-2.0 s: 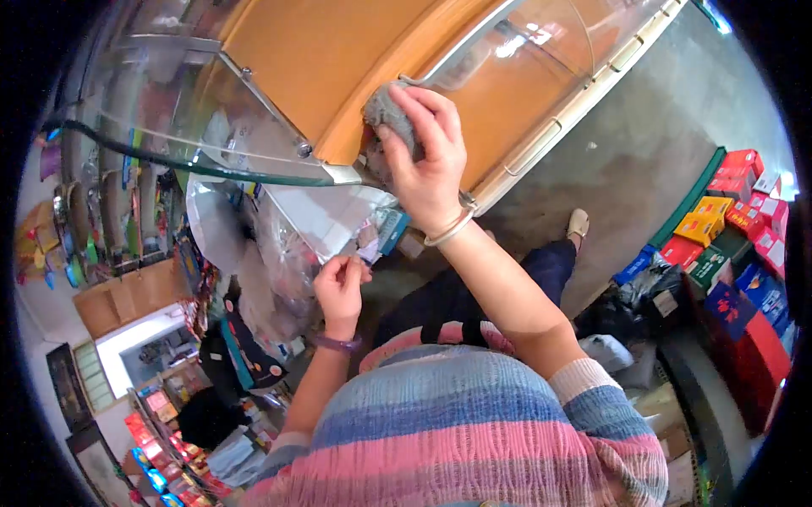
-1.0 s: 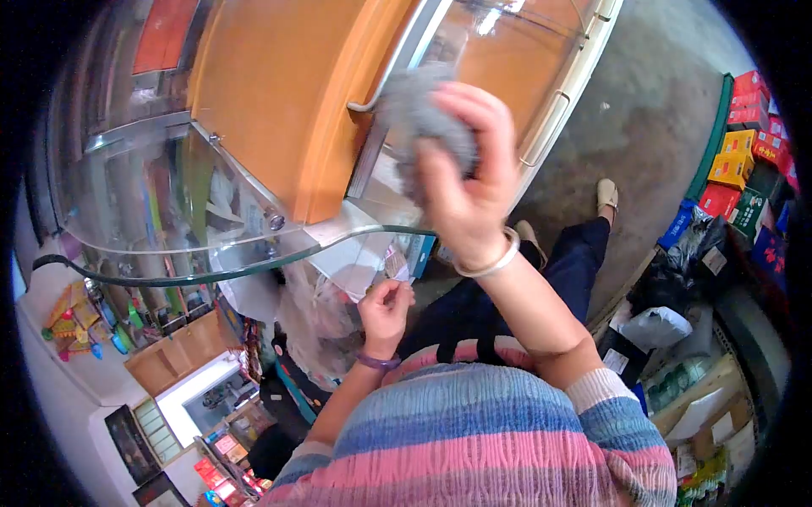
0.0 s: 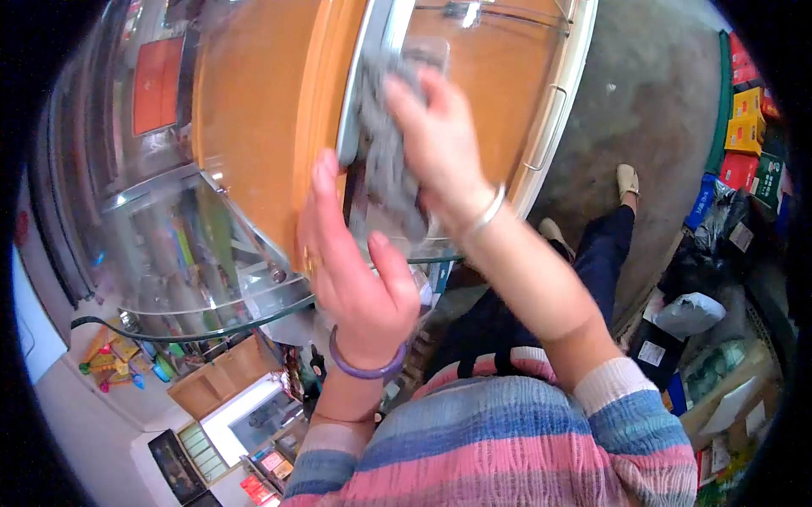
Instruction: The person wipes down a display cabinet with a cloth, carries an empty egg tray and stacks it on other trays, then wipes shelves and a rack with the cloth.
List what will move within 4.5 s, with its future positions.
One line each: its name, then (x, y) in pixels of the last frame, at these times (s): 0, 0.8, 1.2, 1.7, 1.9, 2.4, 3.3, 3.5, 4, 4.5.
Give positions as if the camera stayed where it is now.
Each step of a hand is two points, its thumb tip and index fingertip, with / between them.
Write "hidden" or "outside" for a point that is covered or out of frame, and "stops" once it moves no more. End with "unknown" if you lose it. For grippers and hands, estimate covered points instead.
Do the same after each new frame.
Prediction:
grey cleaning cloth: (384, 142) (392, 81) (366, 154) (365, 160) (351, 179) (404, 154) (333, 105) (398, 209) (373, 181) (439, 165)
left hand: (369, 230)/(321, 161) (332, 211)/(304, 136) (327, 207)/(302, 136) (322, 217)/(283, 147) (318, 243)/(257, 171) (312, 342)/(245, 307) (324, 342)/(314, 327) (323, 346)/(311, 334) (339, 342)/(334, 332) (349, 357)/(347, 345)
right hand: (380, 83)/(369, 79) (392, 28)/(389, 27) (366, 135)/(367, 111) (350, 174)/(366, 144) (330, 186)/(362, 153) (400, 144)/(401, 112) (328, 185)/(335, 172) (326, 162)/(322, 141) (335, 151)/(311, 138) (435, 127)/(402, 87)

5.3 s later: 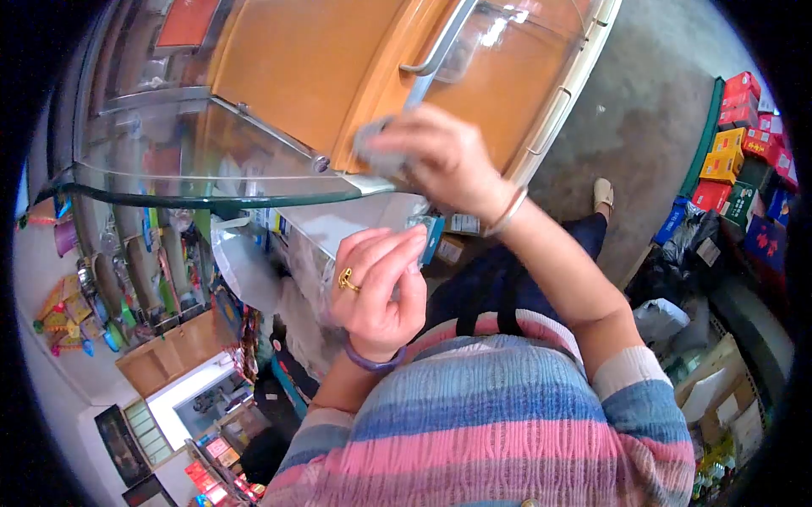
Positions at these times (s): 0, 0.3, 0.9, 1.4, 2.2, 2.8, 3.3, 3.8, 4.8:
grey cleaning cloth: (381, 148) (375, 156) (380, 140) (399, 156) (515, 199) (689, 104) (708, 51) hidden hidden
right hand: (410, 156)/(379, 137) (378, 168)/(381, 140) (382, 154)/(383, 128) (423, 176)/(409, 164) (560, 166)/(555, 132) (692, 96)/(663, 87) (723, 56)/(704, 43) unknown

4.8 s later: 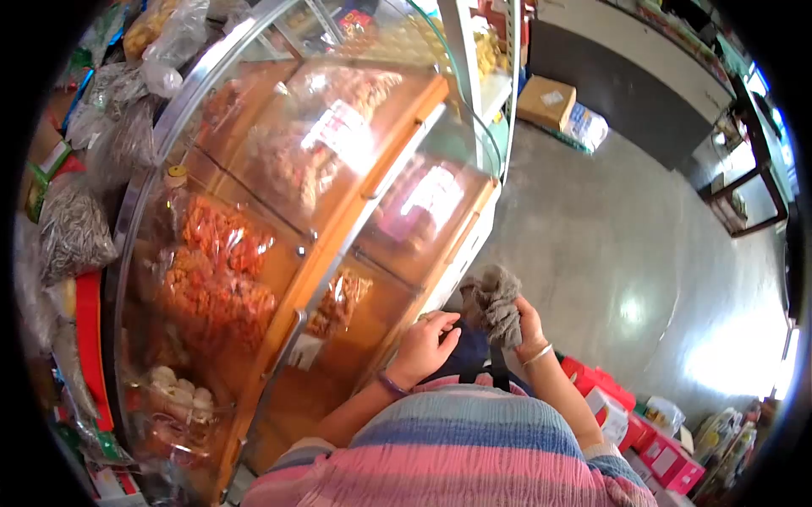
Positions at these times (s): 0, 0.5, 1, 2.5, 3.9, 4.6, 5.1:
grey cleaning cloth: (492, 303) (492, 199) (474, 90) (491, 114) (481, 105) (550, 146) (571, 62)
left hand: (457, 334)/(455, 320) (464, 219)/(459, 209) (470, 190)/(463, 183) (485, 204)/(483, 200) (535, 136)/(534, 130) (543, 95)/(536, 87) (535, 67)/(537, 72)
right hand: (508, 299)/(492, 286) (506, 192)/(487, 182) (496, 85)/(471, 71) (501, 107)/(486, 89) (497, 120)/(486, 113) (553, 140)/(546, 139) (577, 58)/(565, 58)

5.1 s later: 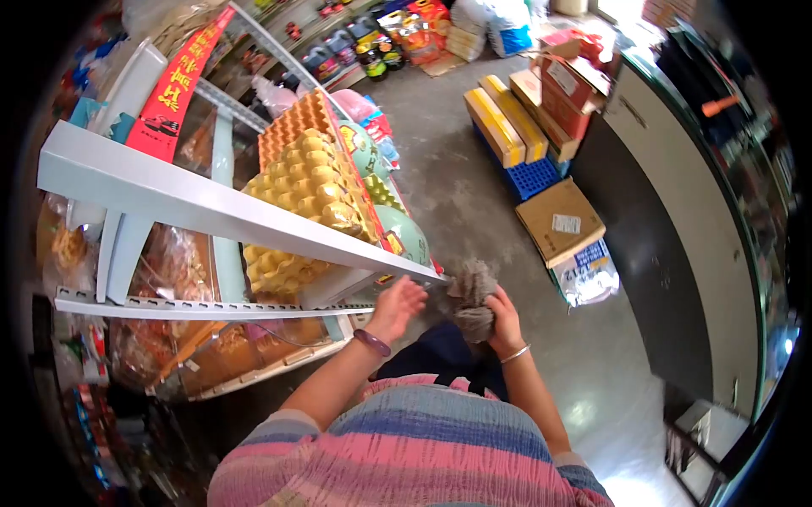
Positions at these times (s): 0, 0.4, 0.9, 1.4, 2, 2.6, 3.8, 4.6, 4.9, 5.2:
grey cleaning cloth: (472, 298) (440, 204) (417, 136) (387, 95) (347, 75) (279, 92) (299, 175) (302, 108) stops
orange egg tray: (296, 128) (296, 128) (296, 128) (296, 128) (294, 133) (347, 82) (404, 97) (390, 82) (376, 49) (366, 22)
left hand: (404, 280)/(414, 281) (442, 211)/(455, 206) (419, 128)/(424, 127) (336, 109)/(349, 112) (323, 130)/(325, 127) (390, 68)/(388, 78) (446, 74)/(439, 78) (436, 76)/(430, 77) (412, 58)/(413, 58) (373, 17)/(376, 18)
right hand: (486, 298)/(479, 280) (447, 205)/(445, 192) (419, 132)/(417, 139) (384, 84)/(379, 91) (338, 68)/(336, 77) (275, 87)/(272, 93) (322, 171)/(311, 185) (332, 91)/(317, 97) (372, 46)/(363, 55) (384, 21)/(382, 24)

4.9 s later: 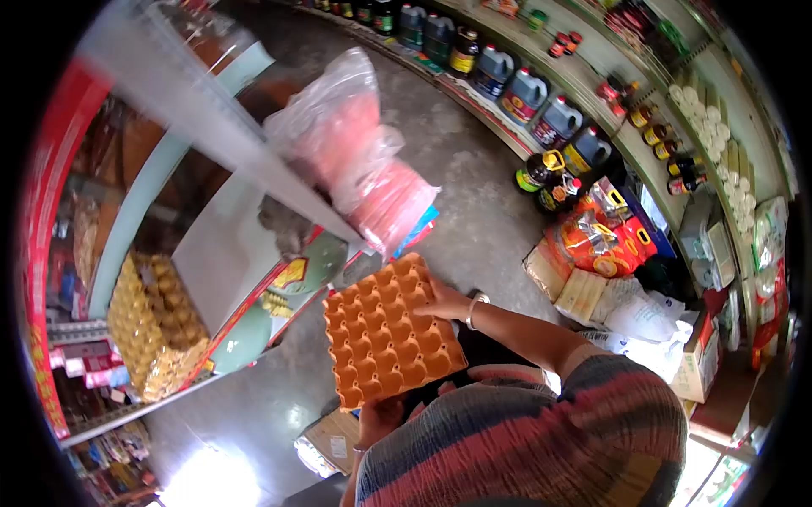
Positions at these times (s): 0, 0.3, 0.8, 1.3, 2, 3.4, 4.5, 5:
orange egg tray: (391, 331) (507, 258) (539, 123) (498, 37) outside outside outside outside
left hand: (377, 390)/(387, 382) (498, 297)/(506, 293) (493, 167)/(485, 165) (455, 60)/(453, 66) (402, 11)/(398, 18) outside outside outside
right hand: (413, 310)/(415, 276) (541, 265)/(547, 247) (583, 149)/(590, 129) (540, 49)/(541, 40) outside/(437, 6) outside outside outside

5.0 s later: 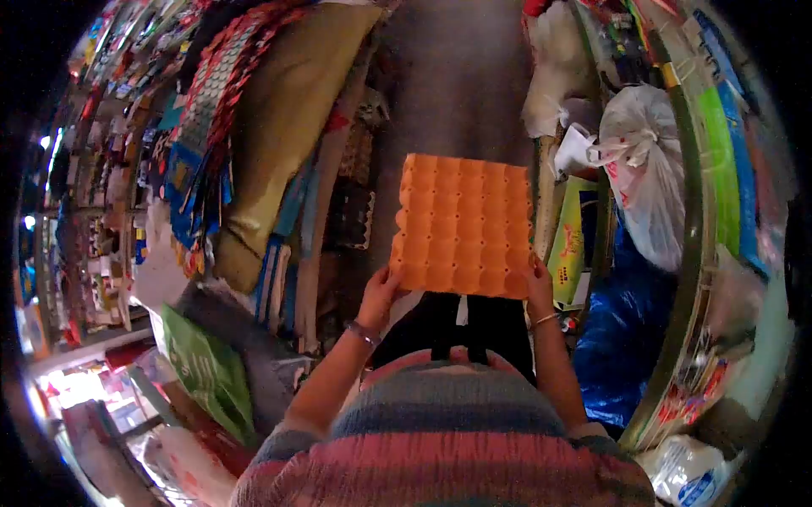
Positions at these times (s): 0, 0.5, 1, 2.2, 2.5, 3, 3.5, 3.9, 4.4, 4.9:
orange egg tray: (463, 226) (479, 143) (465, 157) (373, 122) (359, 127) (352, 130) (357, 120) (364, 114) hidden hidden
left hand: (400, 270)/(405, 266) (398, 169)/(394, 153) (362, 157)/(364, 150) (354, 175)/(348, 166) (351, 167)/(344, 163) (348, 188)/(341, 175) (353, 168)/(347, 157) (365, 165)/(356, 158) (422, 237)/(417, 237) (391, 398)/(384, 394)
right hand: (521, 266)/(527, 253) (519, 174)/(527, 173) (492, 192)/(503, 194) (368, 151)/(384, 143) (340, 166)/(350, 159) (344, 164)/(350, 157) (351, 142)/(355, 143) (362, 137)/(359, 130) (420, 209)/(415, 204) (348, 410)/(341, 410)

